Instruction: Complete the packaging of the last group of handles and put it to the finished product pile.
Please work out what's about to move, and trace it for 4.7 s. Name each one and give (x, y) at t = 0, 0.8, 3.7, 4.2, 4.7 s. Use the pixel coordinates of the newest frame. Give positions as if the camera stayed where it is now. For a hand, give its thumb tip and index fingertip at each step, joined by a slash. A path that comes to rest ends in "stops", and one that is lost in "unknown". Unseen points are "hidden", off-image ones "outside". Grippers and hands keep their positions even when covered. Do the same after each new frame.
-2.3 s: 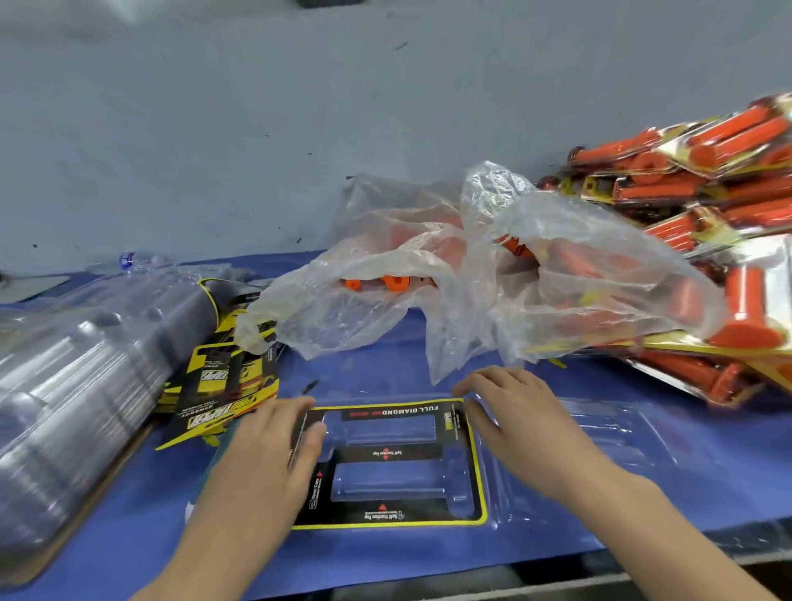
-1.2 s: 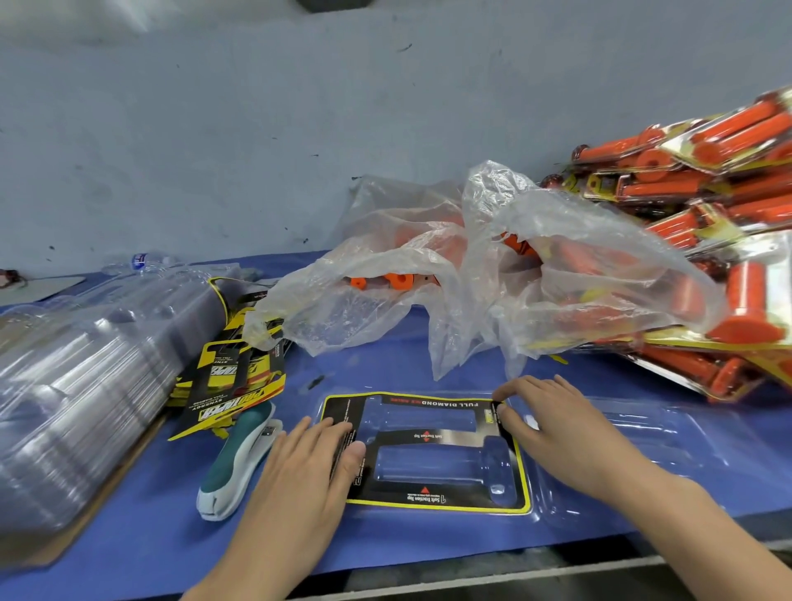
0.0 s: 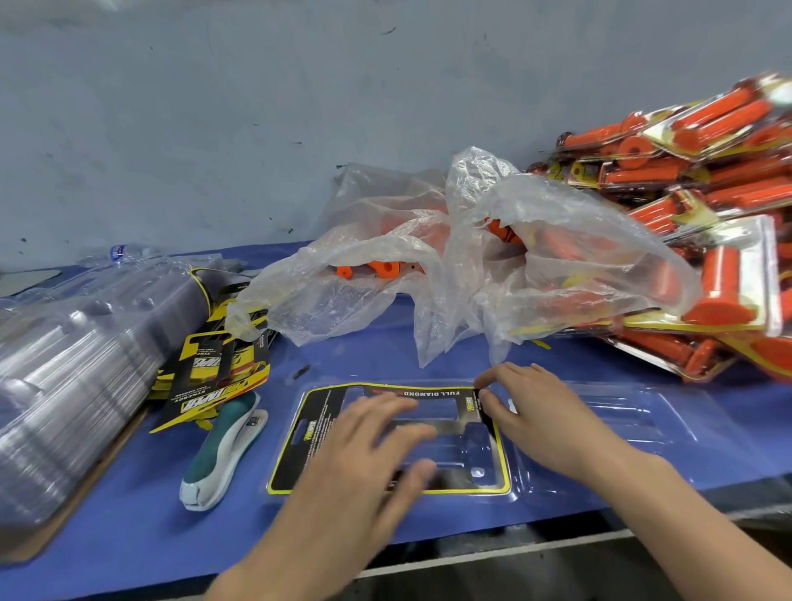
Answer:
orange handle grip: hidden hidden hidden (393, 295) (426, 260)
left hand: (428, 460)/(432, 436) (459, 482)/(464, 452) (388, 271)/(395, 277) (368, 292)/(366, 294) (351, 294)/(372, 333)
right hand: (481, 386)/(475, 385) (481, 385)/(475, 379) (520, 279)/(514, 253) (394, 318)/(400, 299) (381, 331)/(390, 332)

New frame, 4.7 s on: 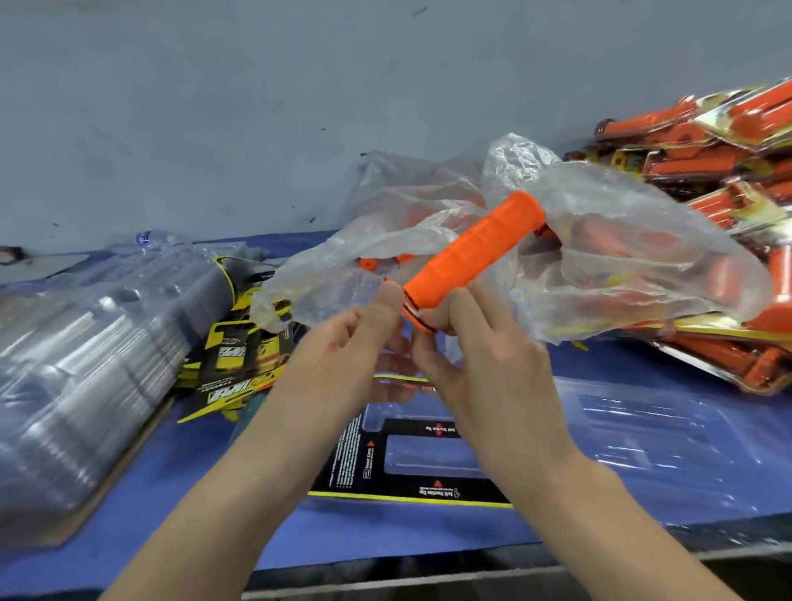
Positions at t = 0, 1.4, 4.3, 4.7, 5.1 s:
orange handle grip: (473, 254) (426, 409) (452, 405) stops
orange handle grip: hidden hidden (592, 249) (496, 337) (457, 333)
left hand: (393, 290)/(409, 331) (381, 376)/(371, 406) (613, 241)/(607, 257) (471, 308)/(506, 334) (457, 342)/(447, 335)
right hand: (420, 330)/(430, 331) (499, 386)/(493, 361) (691, 204)/(678, 204) (509, 354)/(513, 330) (455, 354)/(463, 337)

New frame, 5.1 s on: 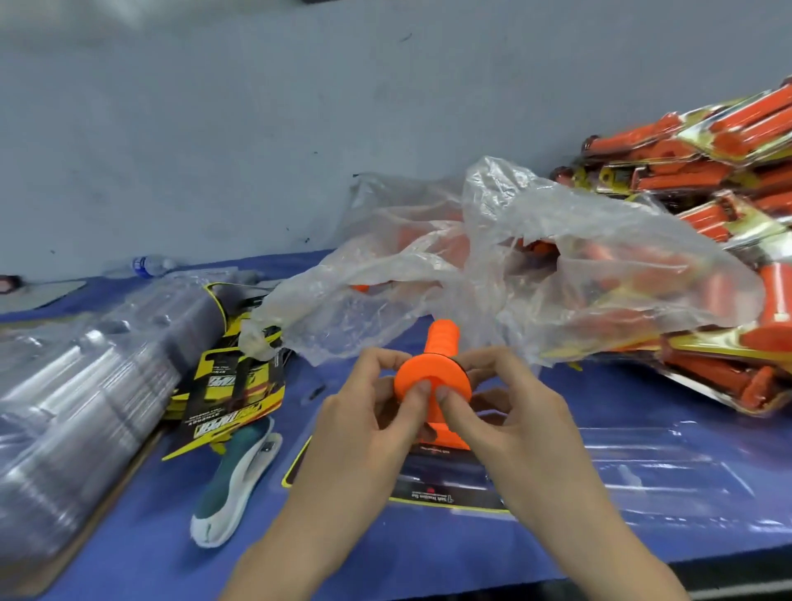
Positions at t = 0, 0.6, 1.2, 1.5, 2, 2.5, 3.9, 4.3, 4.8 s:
clear plastic clamshell pack: (532, 471) (532, 471) (532, 471) (532, 471) (534, 463) (398, 449) (429, 454) (424, 448) (415, 450)
black and yellow insert card: (415, 473) (415, 473) (415, 473) (415, 473) (407, 453) (403, 474) (426, 457) (422, 450) (415, 453)
orange handle grip: (443, 437) (443, 437) (443, 437) (443, 437) (443, 437) (423, 445) (449, 438) (445, 435) (433, 443)
orange handle grip: (437, 369) (435, 380) (459, 458) (470, 477) (447, 474) (441, 495) (418, 484) (406, 474) (386, 475)
left hand: (435, 381)/(427, 372) (405, 406)/(422, 357) (439, 475)/(459, 439) (470, 475)/(480, 443) (305, 438)/(316, 428) (270, 441)/(292, 438) (401, 542)/(410, 526) (418, 591)/(408, 569) outside/(405, 550)
right hand: (434, 392)/(441, 375) (480, 388)/(461, 365) (618, 476)/(612, 532) (636, 517)/(627, 568) (595, 501)/(623, 480) (482, 587)/(477, 523) (457, 567)/(464, 550) (435, 553)/(444, 538) (415, 566)/(425, 543)

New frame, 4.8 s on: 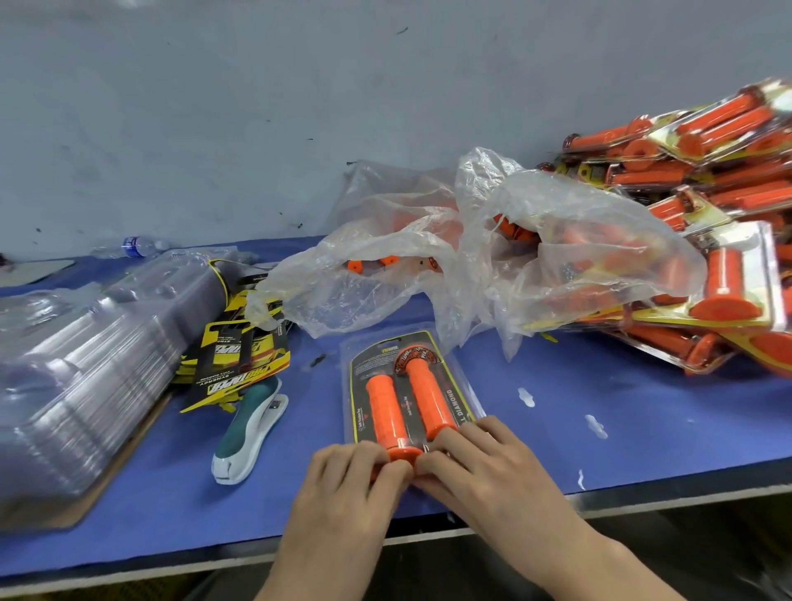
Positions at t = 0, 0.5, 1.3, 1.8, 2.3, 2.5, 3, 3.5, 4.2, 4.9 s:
clear plastic clamshell pack: (411, 403) (397, 405) (433, 406) (452, 406) (467, 414) (460, 427) (438, 419) (450, 415) (471, 406) (477, 412)
black and yellow insert card: (411, 405) (399, 407) (431, 410) (450, 408) (466, 416) (459, 430) (437, 421) (448, 418) (469, 409) (475, 416)
orange handle grip: (428, 394) (402, 396) (464, 382) (473, 381) (457, 396) (450, 398) (430, 394) (434, 405) (468, 425) (496, 413)
orange handle grip: (389, 418) (383, 428) (460, 429) (494, 407) (503, 409) (494, 403) (460, 382) (432, 372) (426, 387) (436, 401)
left hand: (405, 523)/(406, 473) (406, 499)/(375, 487) (448, 454)/(441, 462) (396, 460)/(402, 460) (435, 497)/(424, 490) (389, 476)/(389, 462) (406, 474)/(394, 485) (444, 472)/(437, 480) (415, 451)/(416, 457) (418, 462)/(426, 453)
right hand: (414, 488)/(422, 469) (413, 481)/(434, 472) (508, 482)/(512, 470) (541, 437)/(530, 426) (460, 477)/(454, 465) (480, 474)/(468, 471) (480, 528)/(457, 469) (482, 500)/(464, 470) (529, 459)/(531, 465) (480, 485)/(477, 443)

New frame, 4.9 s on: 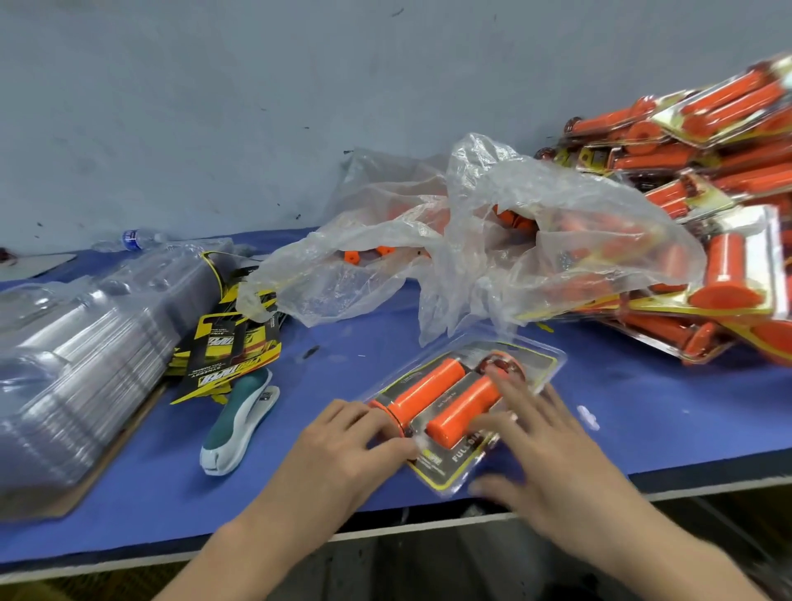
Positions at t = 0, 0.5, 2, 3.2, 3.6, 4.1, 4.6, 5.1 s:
clear plastic clamshell pack: (464, 403) (460, 399) (433, 412) (419, 398) (432, 388) (430, 387) (433, 388) (437, 381)
black and yellow insert card: (464, 406) (460, 402) (430, 415) (416, 401) (430, 390) (428, 390) (431, 389) (434, 382)
orange handle grip: (470, 404) (474, 395) (444, 393) (431, 372) (442, 365) (445, 367) stops
orange handle grip: (423, 392) (423, 397) (416, 434) (431, 417) (435, 403) (433, 400) (434, 404) (424, 396)
teal and white stapler: (238, 421) (238, 421) (238, 421) (245, 399) (294, 452) (379, 457) (381, 463) (383, 464)
left hand: (404, 452)/(411, 444) (410, 455)/(408, 446) (440, 508)/(423, 502) (255, 397)/(221, 402) (308, 395)/(322, 445) (409, 401)/(413, 460) (409, 403)/(402, 484) (416, 406)/(402, 478)
right hand: (466, 476)/(465, 434) (442, 474)/(454, 478) (462, 488)/(460, 496) (452, 469)/(436, 453) (449, 453)/(436, 437) (444, 453)/(430, 432) (443, 459)/(432, 444) (432, 453)/(425, 407)

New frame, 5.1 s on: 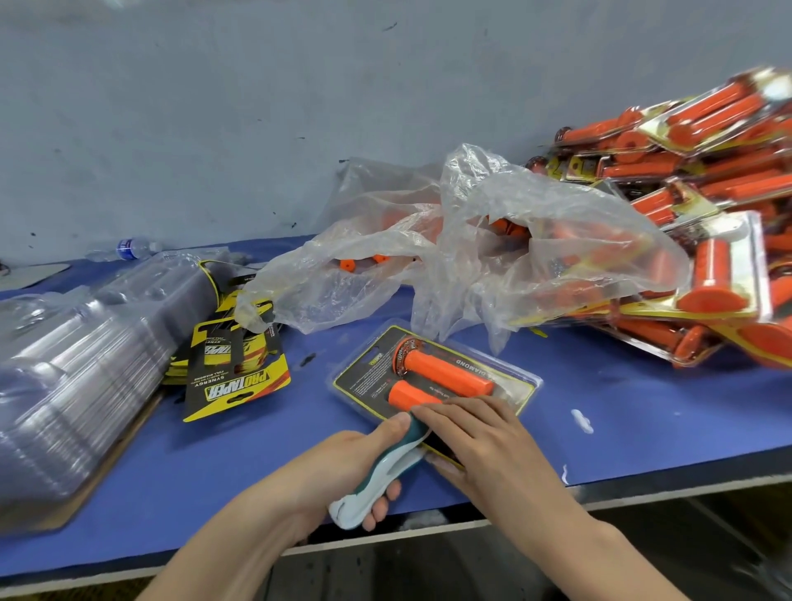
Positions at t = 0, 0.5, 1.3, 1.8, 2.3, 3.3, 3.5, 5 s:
clear plastic clamshell pack: (433, 388) (435, 390) (431, 400) (458, 426) (429, 429) (466, 398) (442, 398) (391, 414)
black and yellow insert card: (431, 389) (432, 391) (431, 401) (458, 428) (429, 431) (466, 399) (442, 400) (391, 415)
orange handle grip: (444, 372) (451, 373) (438, 381) (441, 398) (390, 410) (441, 415) (431, 409) (370, 410)
orange handle grip: (421, 403) (432, 402) (468, 411) (499, 400) (424, 379) (420, 384) (404, 381) (377, 373)
teal and white stapler: (381, 471) (332, 455) (237, 430) stops
left hand: (413, 413)/(400, 486) (362, 401)/(344, 468) (382, 443)/(394, 438) (398, 470)/(410, 462) (385, 465)/(388, 467) (396, 441)/(377, 445) (369, 432)/(348, 439) (376, 488)/(400, 461)
right hand: (429, 460)/(422, 414) (443, 447)/(431, 423) (499, 463)/(472, 444) (469, 480)/(445, 457) (544, 419)/(483, 406) (423, 463)/(430, 452) (464, 433)/(464, 433) (486, 443)/(458, 426)

